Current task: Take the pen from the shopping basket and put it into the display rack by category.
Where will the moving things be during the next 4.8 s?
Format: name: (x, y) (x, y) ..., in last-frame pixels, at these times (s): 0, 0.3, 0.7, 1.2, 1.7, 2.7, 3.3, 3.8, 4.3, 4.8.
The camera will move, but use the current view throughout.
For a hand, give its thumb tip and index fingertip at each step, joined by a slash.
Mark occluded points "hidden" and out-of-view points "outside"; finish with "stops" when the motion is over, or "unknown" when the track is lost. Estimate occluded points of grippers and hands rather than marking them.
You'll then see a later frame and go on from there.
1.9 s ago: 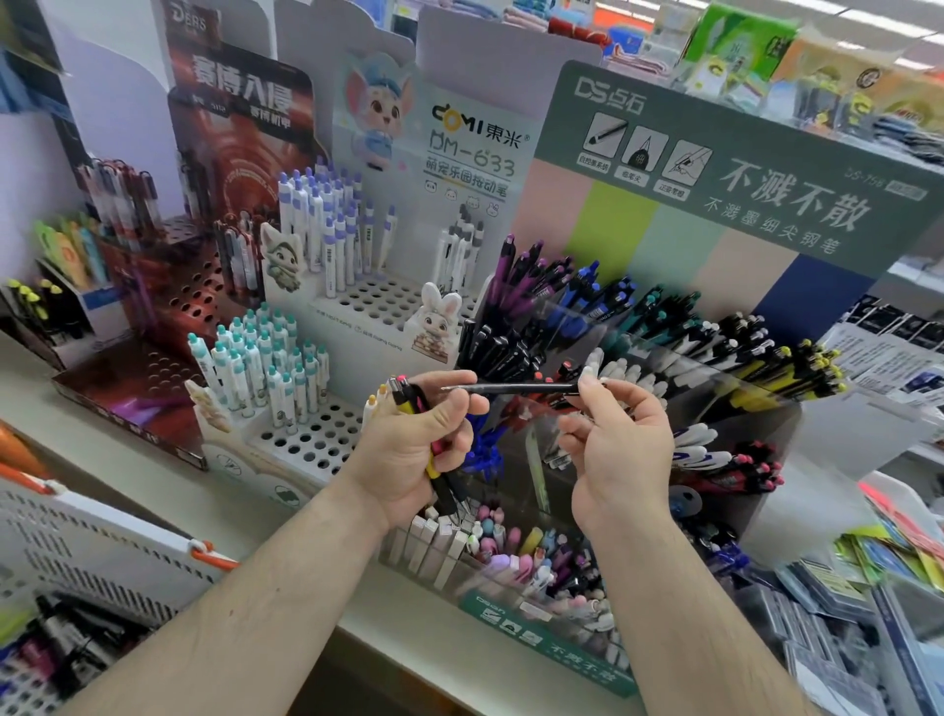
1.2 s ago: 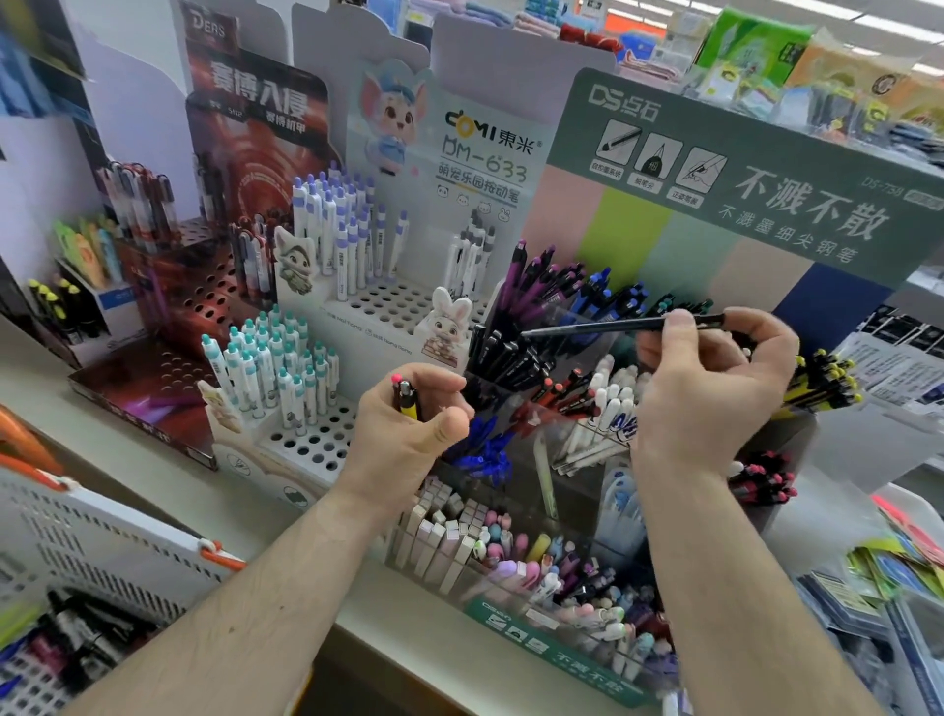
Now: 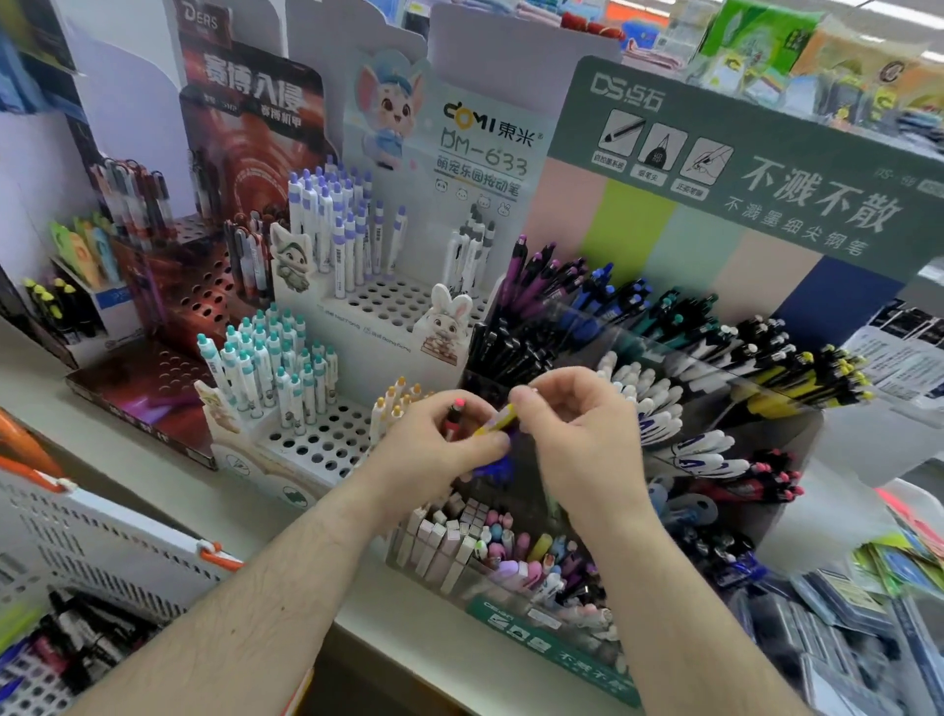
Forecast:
yellow pen with black grip: (497, 421) (585, 412) (724, 408) (915, 378) hidden hidden hidden hidden hidden hidden
pink pen with black grip: (453, 418) (471, 445) (648, 456) (689, 441) (678, 445) (770, 446) (860, 452) hidden hidden hidden
left hand: (507, 436)/(507, 428) (522, 408)/(541, 412) (668, 372)/(703, 384) (719, 362)/(745, 380) (717, 380)/(734, 388) (700, 435)/(737, 457) (728, 451)/(755, 425) (707, 451)/(734, 435) (687, 466)/(702, 444) (383, 497)/(413, 476)
right hand: (512, 391)/(519, 400) (659, 386)/(656, 396) (797, 421)/(810, 428) outside (804, 352)/(820, 329) (836, 415)/(849, 407) outside (754, 437)/(745, 425) (723, 402)/(717, 406) (367, 464)/(364, 472)

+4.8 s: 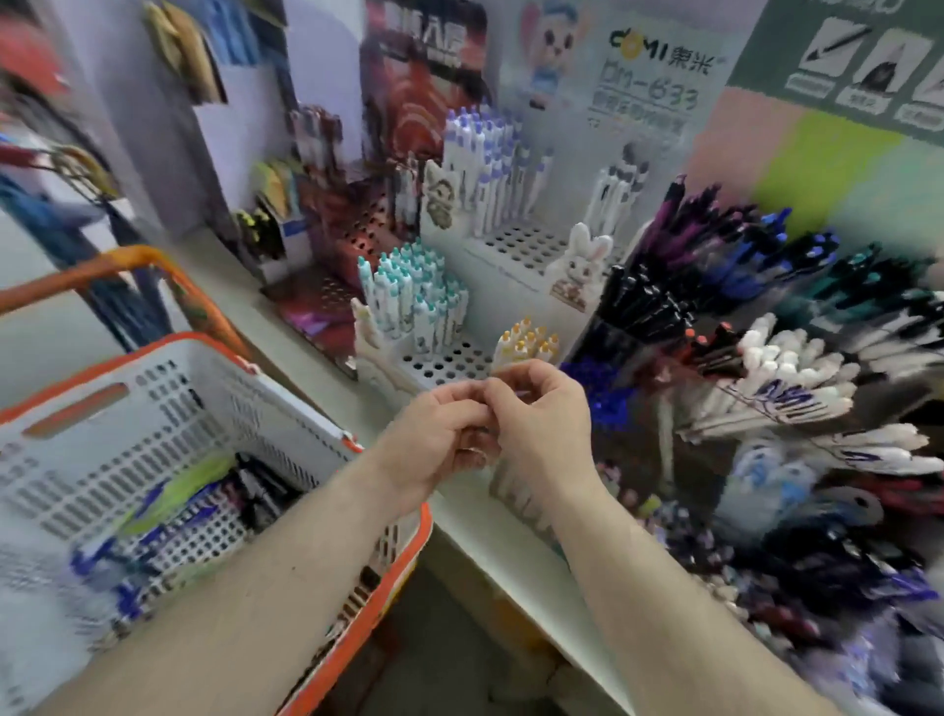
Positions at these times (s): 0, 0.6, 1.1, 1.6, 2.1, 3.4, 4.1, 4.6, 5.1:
bunch of mostly black pens: hidden (265, 498) (265, 498) (258, 475) (282, 488) (209, 468) (231, 465) (221, 485) (127, 558)
left hand: (497, 417)/(529, 402) (257, 559)/(264, 545) (225, 541)/(213, 541) (269, 478)/(216, 496) (275, 502)/(274, 507) (234, 479)/(216, 440) (236, 488)/(249, 456) (250, 489)/(244, 461) (157, 533)/(141, 553)
right hand: (487, 384)/(484, 390) (289, 470)/(279, 476) (256, 436)/(273, 393) (242, 416)/(282, 385) (249, 414)/(286, 387) (243, 460)/(195, 460) (199, 482)/(163, 499) (231, 487)/(214, 507) (295, 523)/(298, 538)

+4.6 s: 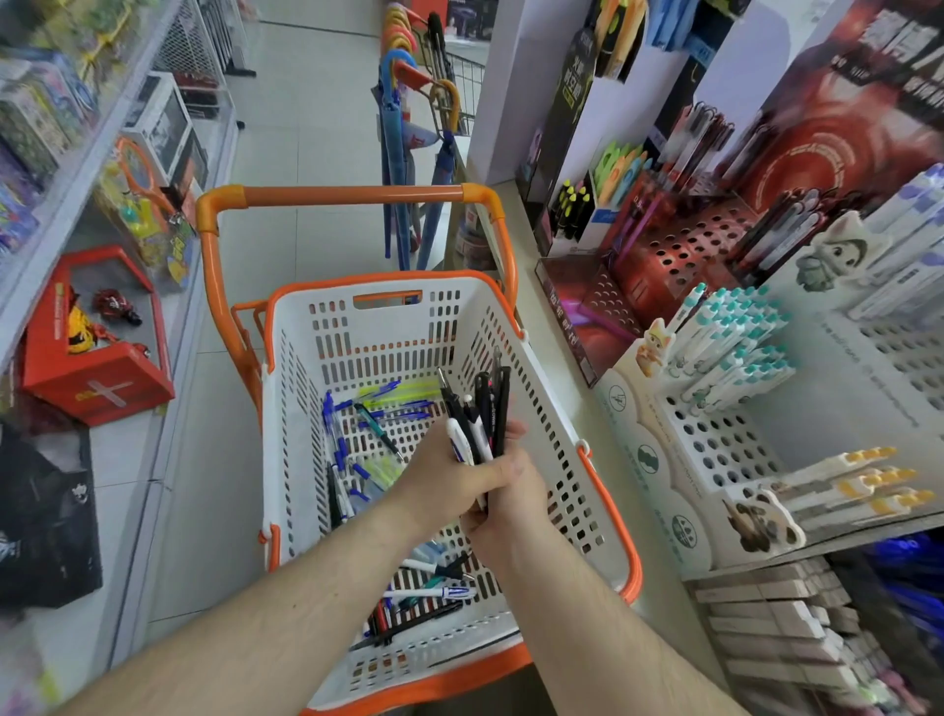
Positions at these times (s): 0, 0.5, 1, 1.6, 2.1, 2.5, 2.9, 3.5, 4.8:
bunch of mostly black pens: (478, 428) (381, 436) (371, 458) (382, 467) (382, 465) (403, 434) (429, 433) (391, 400) (779, 523)
bunch of pink and black pens: hidden (498, 533) (470, 516) (470, 521) (477, 511) (445, 455) (477, 479) (530, 496) hidden
left hand: (521, 458)/(524, 428) (411, 432)/(398, 443) (396, 454)/(385, 460) (406, 458)/(402, 461) (408, 454)/(399, 462) (448, 402)/(410, 430) (465, 421)/(469, 436) (425, 382)/(423, 393) (872, 567)/(896, 581)
right hand: (481, 433)/(467, 443) (485, 482)/(484, 497) (446, 511)/(483, 523) (473, 531)/(479, 537) (458, 519)/(469, 523) (426, 465)/(442, 469) (450, 501)/(454, 475) (499, 493)/(505, 484) outside/(868, 513)

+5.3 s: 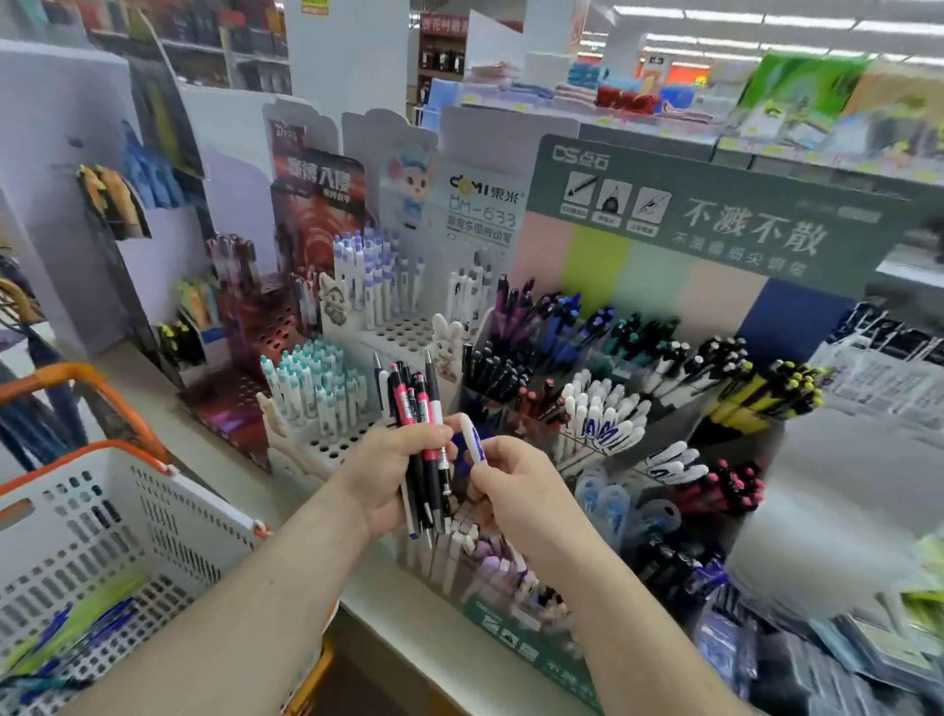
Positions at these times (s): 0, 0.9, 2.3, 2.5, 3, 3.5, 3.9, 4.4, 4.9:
bunch of mostly black pens: (416, 440) (538, 449) (568, 451) (552, 437) (548, 412) (525, 392) (573, 401) (560, 410) (585, 425)
white pen with blue clip: (481, 465) (648, 439) hidden hidden hidden hidden hidden hidden hidden
white pen with black grip: (438, 428) (563, 436) (593, 436) (575, 422) (601, 407) (627, 401) (689, 371) (713, 330) hidden
pink pen with black grip: hidden hidden hidden hidden hidden hidden hidden (574, 404) (600, 427)
left hand: (458, 437)/(469, 431) (584, 448)/(579, 449) (610, 459)/(613, 456) (598, 422)/(599, 424) (582, 392)/(586, 394) (561, 363)/(567, 364) (617, 364)/(614, 363) (598, 406)/(614, 398) (629, 436)/(644, 430)
right hand: (477, 468)/(457, 463) (704, 437)/(730, 439) (654, 410)/(640, 416) (575, 458)/(582, 456) (634, 427)/(618, 422) (693, 413)/(677, 409) (762, 370)/(786, 368) (761, 298)/(759, 291) (699, 329)/(699, 311)

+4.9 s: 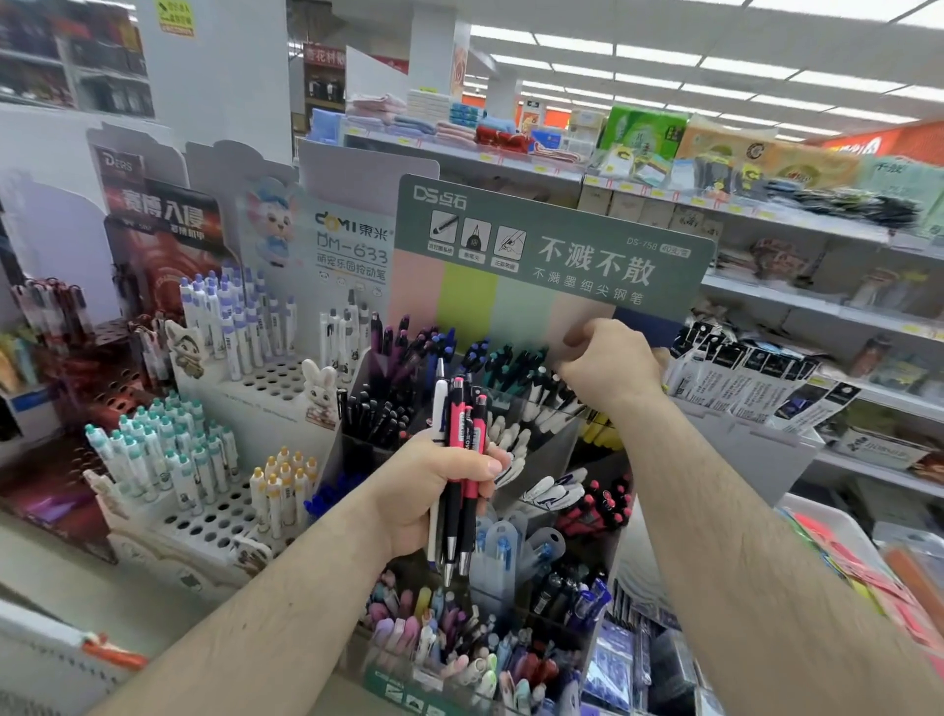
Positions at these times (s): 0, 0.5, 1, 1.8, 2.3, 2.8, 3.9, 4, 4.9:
bunch of mostly black pens: (457, 469) (477, 501) (466, 512) (509, 506) (487, 496) (490, 514) (401, 500) (379, 494) (302, 491)
pink pen with black grip: (472, 469) (496, 494) (591, 477) (576, 499) (646, 460) hidden hidden hidden hidden
black pen: hidden hidden hidden hidden hidden hidden (495, 472) (473, 462) (385, 398)
pink pen with black grip: hidden hidden (462, 499) (506, 502) (483, 489) (488, 506) (399, 496) (376, 491) (300, 483)
left hand: (501, 475)/(514, 468) (533, 504)/(534, 496) (505, 496)/(521, 503) (549, 479)/(545, 452) (527, 483)/(535, 474) (534, 517)/(551, 514) (441, 477)/(452, 482) (418, 457)/(421, 461) (351, 449)/(338, 455)
right hand: (564, 357)/(564, 339) (496, 421)/(489, 438) (666, 429)/(650, 446) (607, 512)/(603, 512) (686, 431)/(683, 423) (609, 472)/(591, 456) (569, 432)/(578, 438) (543, 437)/(550, 442) (401, 358)/(403, 357)

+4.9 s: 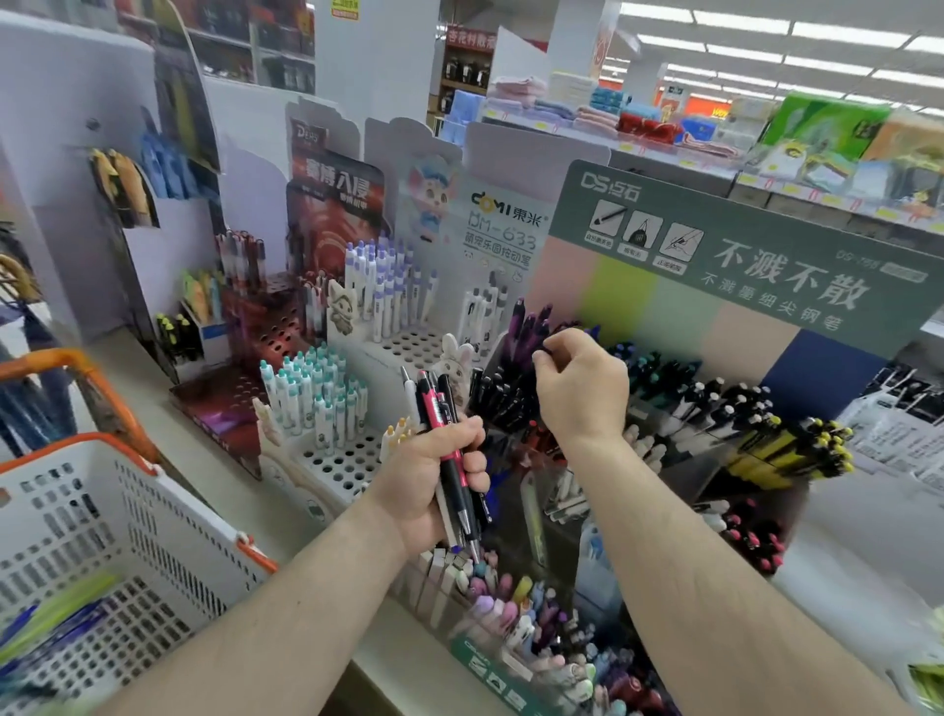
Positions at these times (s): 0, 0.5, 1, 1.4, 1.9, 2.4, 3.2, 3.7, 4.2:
bunch of mostly black pens: (445, 458) (472, 466) (533, 520) (558, 508) (621, 501) (614, 506) (611, 550) (571, 550) (531, 500)
pink pen with black grip: (444, 450) (475, 459) (548, 491) (648, 470) (787, 484) hidden hidden hidden hidden
black pen: hidden hidden hidden hidden hidden hidden (648, 505) (654, 485) (642, 460)
left hand: (495, 428)/(480, 431) (525, 477)/(513, 464) (570, 446)/(576, 494) (613, 462)/(587, 471) (643, 442)/(655, 474) (651, 457)/(654, 482) (685, 539)/(662, 541) (641, 551)/(620, 544) (582, 454)/(567, 466)
right hand: (542, 347)/(542, 346) (485, 356)/(490, 367) (565, 413)/(571, 412) (730, 466)/(735, 462) (888, 505)/(910, 504) (766, 495)/(753, 476) (646, 440)/(657, 461) (704, 435)/(692, 449) (727, 460)/(727, 448)

